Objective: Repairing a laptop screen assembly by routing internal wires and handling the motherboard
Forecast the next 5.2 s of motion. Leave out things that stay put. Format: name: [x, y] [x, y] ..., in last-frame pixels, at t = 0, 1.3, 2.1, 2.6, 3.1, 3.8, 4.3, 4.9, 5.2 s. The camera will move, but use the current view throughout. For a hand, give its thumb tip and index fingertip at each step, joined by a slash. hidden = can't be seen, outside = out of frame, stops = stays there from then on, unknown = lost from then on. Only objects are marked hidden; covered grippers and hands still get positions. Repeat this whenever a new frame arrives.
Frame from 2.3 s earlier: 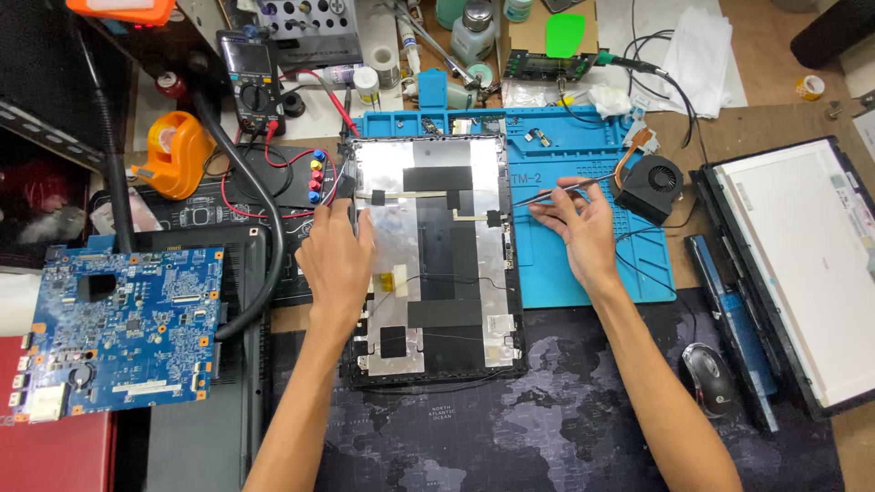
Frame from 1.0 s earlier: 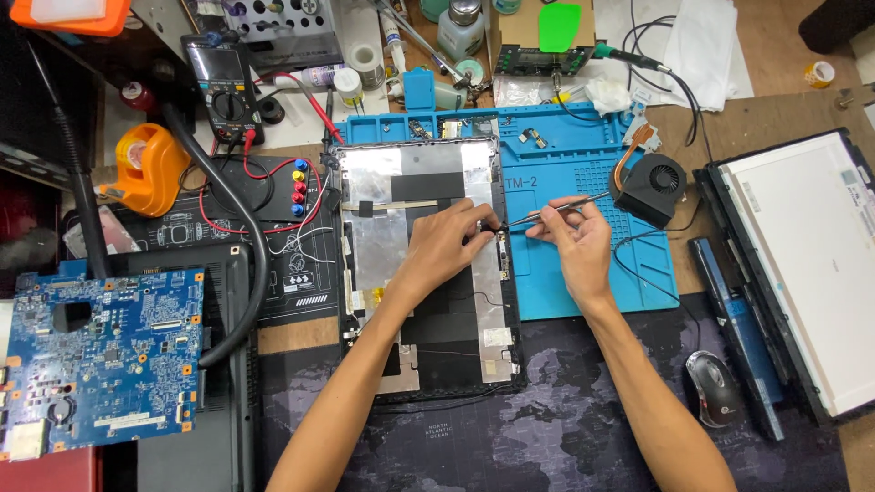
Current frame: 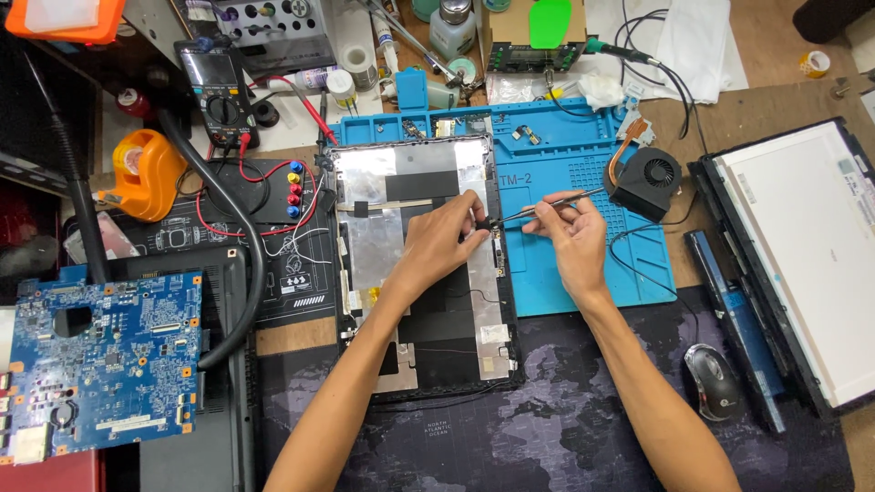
metal tweezers: [547, 206] [557, 201] [554, 205] [554, 203] [552, 203] [551, 204] [556, 210] [492, 204] [471, 205]
display ribbon cable: [390, 205] [389, 205] [403, 200] [397, 195] [384, 189] [339, 187] [349, 189] [271, 169] [268, 179]
left hand: [485, 239]/[481, 220] [441, 231]/[438, 203] [385, 208]/[375, 196] [371, 218]/[364, 199] [362, 211]/[357, 187] [337, 182]/[345, 186] [348, 192]/[363, 199] [231, 163]/[256, 172] [237, 172]/[257, 183]
right hand: [540, 204]/[546, 200] [552, 201]/[555, 196] [549, 201]/[552, 197] [548, 201]/[550, 198] [548, 200]/[550, 196] [548, 197]/[550, 193] [557, 197]/[539, 211] [481, 218]/[469, 226] [446, 210]/[437, 208]

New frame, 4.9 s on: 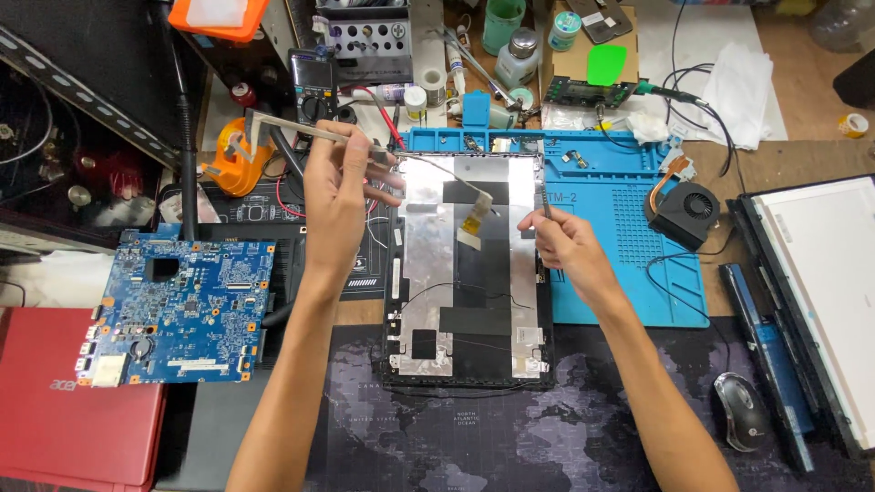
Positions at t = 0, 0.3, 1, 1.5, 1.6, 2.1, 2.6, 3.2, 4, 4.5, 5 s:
metal tweezers: [545, 209] [528, 207] [420, 194] [397, 175] [398, 173] [469, 167] [616, 181] outside [827, 279] [812, 271] [698, 221]
display ribbon cable: [372, 150] [362, 161] [375, 178] [367, 174] [369, 174] [404, 163] [557, 175] outside [834, 257] [824, 265] [824, 265]
left hand: [356, 134]/[368, 146] [350, 146]/[360, 159] [371, 174]/[377, 176] [361, 164]/[370, 174] [357, 165]/[366, 175] [385, 157]/[393, 158] [511, 212]/[532, 218] [704, 236]/[716, 249] [768, 256]/[773, 273] [750, 251]/[755, 263] [646, 221]/[655, 223]
right hand: [534, 221]/[522, 228] [505, 209]/[497, 206] [403, 207]/[398, 199] [383, 189]/[370, 168] [382, 184]/[372, 160] [432, 187]/[429, 183] [566, 196]/[567, 180] outside [818, 283]/[827, 278] [802, 272]/[812, 266] [712, 237]/[696, 219]

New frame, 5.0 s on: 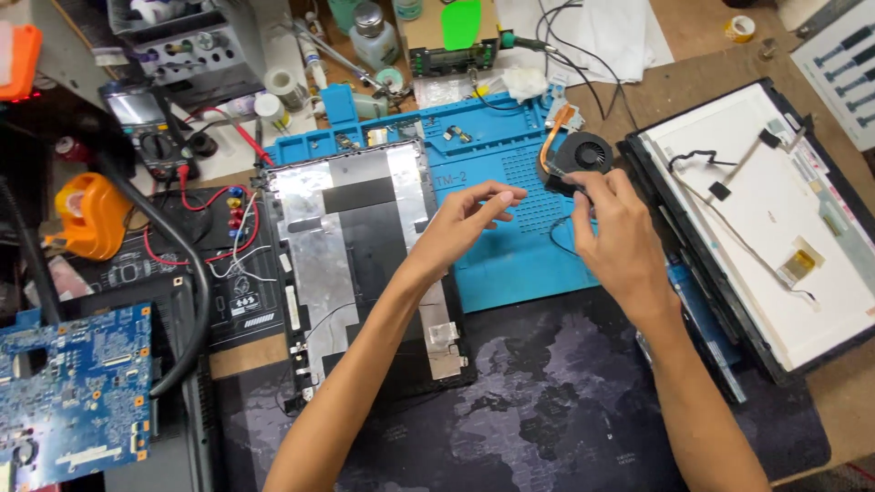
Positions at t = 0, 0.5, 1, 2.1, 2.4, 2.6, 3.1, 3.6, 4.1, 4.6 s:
foil-lined laptop screen back cover: [362, 267] [362, 267] [366, 279] [367, 307] stops
metal tweezers: [569, 180] [453, 239] [447, 271] [444, 118] [436, 106] [430, 116] [423, 120] [421, 124] [417, 131] [420, 131]
thin white antenna wire: [238, 243] hidden hidden [271, 237] [271, 233] stops
left hand: [512, 195]/[528, 192] [270, 198]/[245, 175] [286, 211]/[263, 186] [358, 193]/[357, 171] [356, 178]/[356, 171] [360, 175]/[360, 178] [356, 176]/[369, 158] [359, 177]/[372, 155] [371, 198]/[370, 192] [368, 194]/[369, 191]
right hand: [585, 196]/[567, 179] [446, 251]/[460, 255] [430, 280]/[455, 287] [438, 138]/[433, 112] [423, 116]/[427, 106] [413, 119]/[421, 114] [404, 131]/[410, 122] [402, 135]/[408, 128] [402, 136]/[409, 129] [409, 128]/[415, 125]

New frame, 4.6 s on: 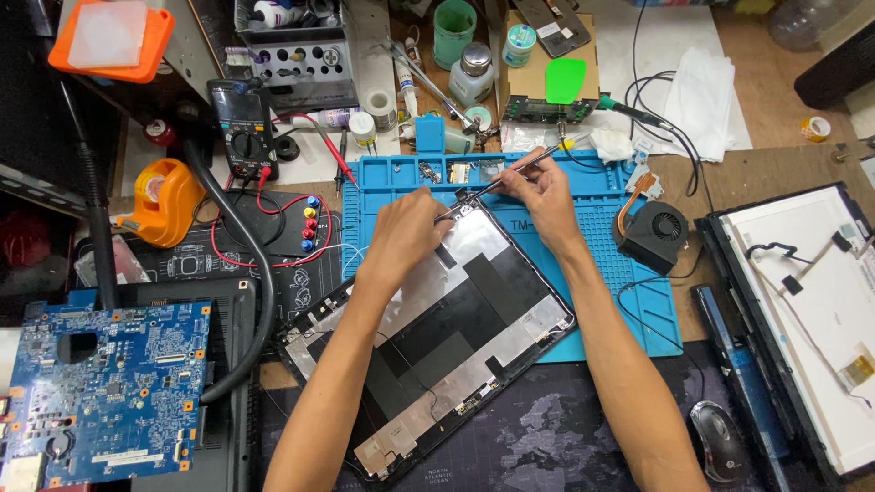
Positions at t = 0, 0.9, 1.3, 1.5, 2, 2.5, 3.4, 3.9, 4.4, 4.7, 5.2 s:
metal tweezers: [513, 175] [521, 168] [521, 169] [523, 167] [533, 161] [524, 164] [525, 168] [531, 170] [556, 199] stops
thin white antenna wire: [351, 249] [363, 244] [361, 243] [361, 244] [359, 243] [360, 245] [365, 256] [370, 257] [381, 253] [385, 251] [419, 237]
left hand: [445, 225]/[445, 222] [444, 220]/[445, 215] [444, 220]/[445, 215] [445, 219]/[445, 214] [443, 218]/[445, 215] [446, 223]/[447, 217] [463, 250]/[448, 217] [461, 250]/[448, 216] [463, 249]/[447, 217] [462, 248]/[448, 214] [455, 258]/[485, 192]
right hand: [503, 170]/[507, 167] [514, 162]/[521, 161] [518, 161]/[525, 159] [520, 160]/[526, 160] [523, 155]/[529, 155] [519, 160]/[525, 157] [517, 166]/[521, 162] [524, 162]/[528, 161] [547, 194]/[553, 190] stops

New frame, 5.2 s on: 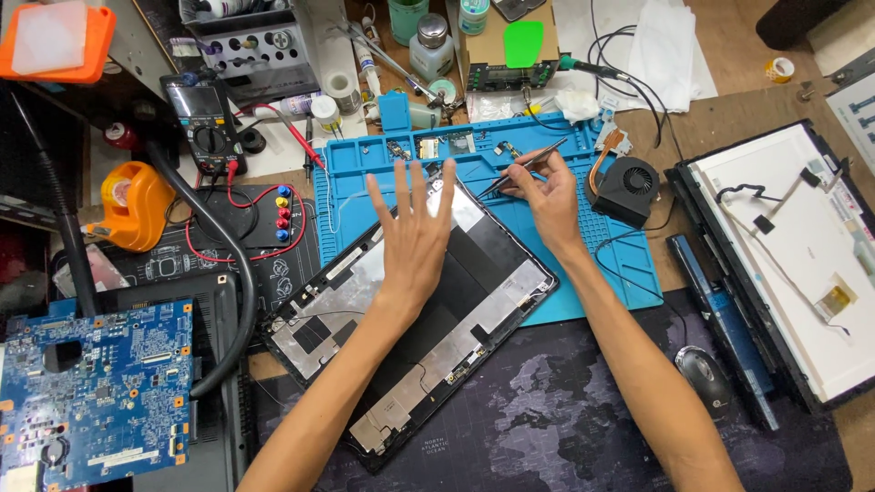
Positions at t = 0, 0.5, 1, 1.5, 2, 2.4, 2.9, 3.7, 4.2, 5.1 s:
metal tweezers: [521, 167] [522, 168] [525, 166] [547, 196] stops
thin white antenna wire: [358, 195] [387, 188] [387, 188] [387, 188] [429, 166] [422, 164] [411, 185] [408, 166] [404, 166] [369, 173]
left hand: [431, 234]/[449, 163] [462, 219]/[465, 207] [463, 222]/[472, 202] [464, 224]/[476, 199] [465, 227]/[483, 199] [466, 227]/[485, 201] [468, 228]/[484, 202] [476, 234]/[494, 207] stops
right hand: [511, 165]/[517, 160] [511, 166]/[515, 162] [518, 161]/[521, 159] [545, 188]/[549, 186] [538, 192]/[545, 188] [534, 196]/[538, 192] [535, 195]/[539, 194] [548, 187]/[550, 186] stops

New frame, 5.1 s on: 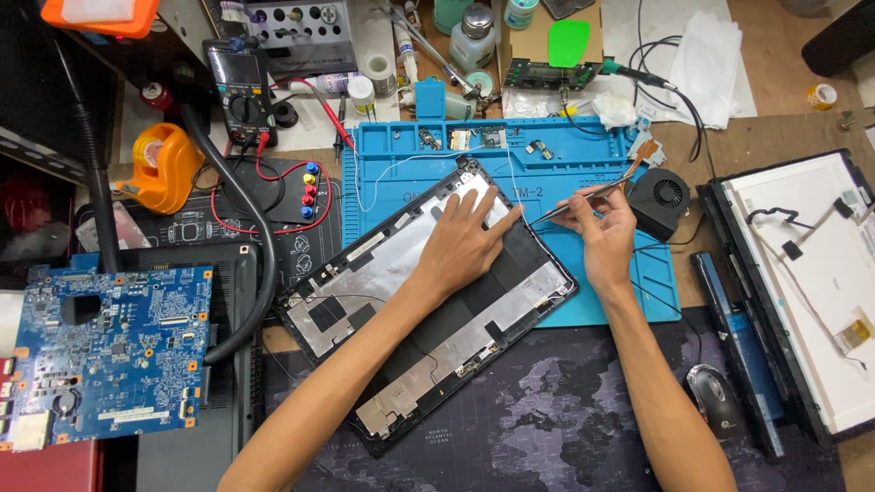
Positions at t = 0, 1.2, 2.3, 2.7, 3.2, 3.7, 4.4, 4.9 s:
foil-lined laptop screen back cover: [425, 298] [431, 295] [463, 344] stops
metal tweezers: [576, 201] [588, 197] [549, 173] [522, 189] [515, 191] [515, 193] [520, 192] [523, 190]
thin white antenna wire: [437, 154] [485, 141] [453, 160] [418, 166] [407, 211] [404, 217] [403, 210] [402, 196]
left hand: [501, 234]/[521, 208] [529, 212]/[518, 205] [444, 202]/[448, 201] [460, 208]/[452, 208] [459, 209]/[460, 204] [460, 208]/[460, 209] [464, 218]/[462, 212] [466, 222]/[465, 213]
right hand: [575, 193]/[577, 194] [595, 186]/[592, 185] [544, 170]/[553, 162] [505, 197]/[515, 186] [500, 198]/[509, 188] [497, 200]/[504, 191] [501, 198]/[508, 191] [508, 195]/[517, 187]

